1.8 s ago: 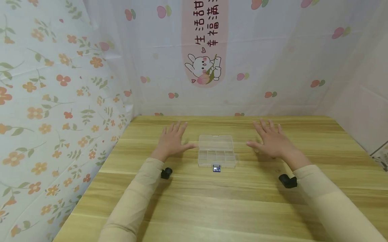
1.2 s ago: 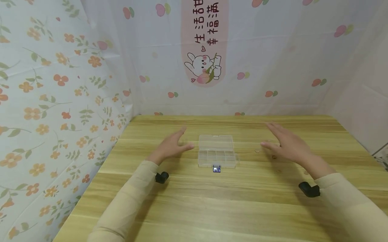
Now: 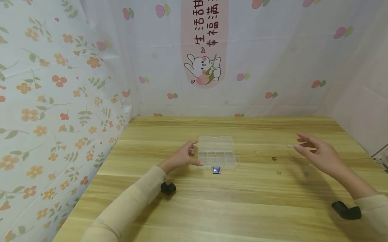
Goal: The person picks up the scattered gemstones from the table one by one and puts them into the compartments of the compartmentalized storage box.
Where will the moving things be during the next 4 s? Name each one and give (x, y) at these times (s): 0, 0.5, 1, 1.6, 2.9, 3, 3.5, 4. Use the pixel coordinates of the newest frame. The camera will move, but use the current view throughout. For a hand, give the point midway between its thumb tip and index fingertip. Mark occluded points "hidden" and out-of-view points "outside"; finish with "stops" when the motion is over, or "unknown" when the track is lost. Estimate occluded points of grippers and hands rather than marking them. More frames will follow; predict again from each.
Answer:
left hand: (202, 152) (205, 155) (207, 158) stops
right hand: (301, 141) (310, 146) (318, 152) (319, 159) (313, 165) stops

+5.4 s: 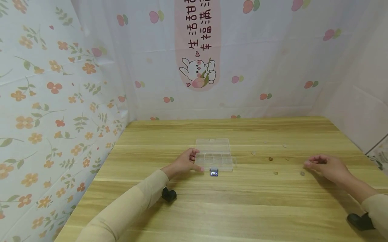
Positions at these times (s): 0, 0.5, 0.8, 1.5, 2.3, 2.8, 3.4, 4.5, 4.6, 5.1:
small pale translucent gemstone: (305, 163) (299, 159) (291, 155) (271, 151) (244, 147) (232, 146) (218, 147) (202, 152) (201, 152) (199, 155)
right hand: (310, 163) (302, 158) (294, 156) (273, 151) (247, 148) (234, 146) (220, 147) (204, 154) (203, 154) (201, 155)

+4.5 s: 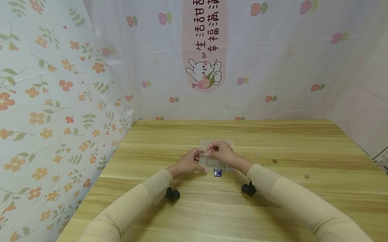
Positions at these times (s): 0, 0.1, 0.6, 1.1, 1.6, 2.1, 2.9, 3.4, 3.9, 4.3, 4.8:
right hand: (208, 154) (207, 154) (205, 156) (205, 157) (205, 157) (205, 157) (214, 152) (224, 149) (237, 147) (248, 145) (264, 147)

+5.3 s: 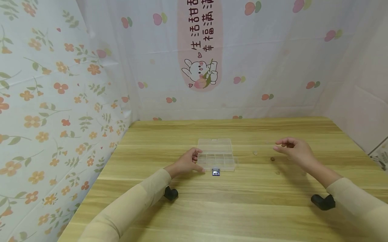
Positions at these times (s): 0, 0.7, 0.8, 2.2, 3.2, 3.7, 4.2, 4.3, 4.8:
small yellowish translucent gemstone: (289, 159) (289, 159) (289, 159) (289, 159) (289, 159) (288, 158) (280, 155) (277, 154) (268, 149)
right hand: (278, 146) (293, 150) (293, 152) (291, 159) (290, 160) (289, 157) (282, 154) (280, 154) (270, 148)

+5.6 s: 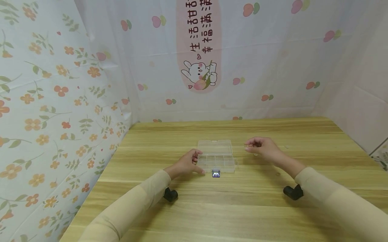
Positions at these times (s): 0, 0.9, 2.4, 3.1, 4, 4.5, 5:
small yellowish translucent gemstone: (246, 147) (227, 147) (210, 156) (210, 156) (210, 157) hidden hidden
right hand: (248, 147) (229, 147) (212, 156) (212, 158) (212, 157) (214, 154) (224, 150)

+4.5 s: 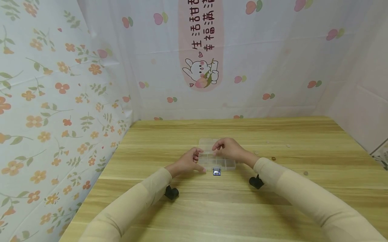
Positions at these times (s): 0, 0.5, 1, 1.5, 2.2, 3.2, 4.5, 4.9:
right hand: (215, 153) (225, 148) (241, 144) (257, 143) (282, 148) (308, 165) (308, 174) (308, 175)

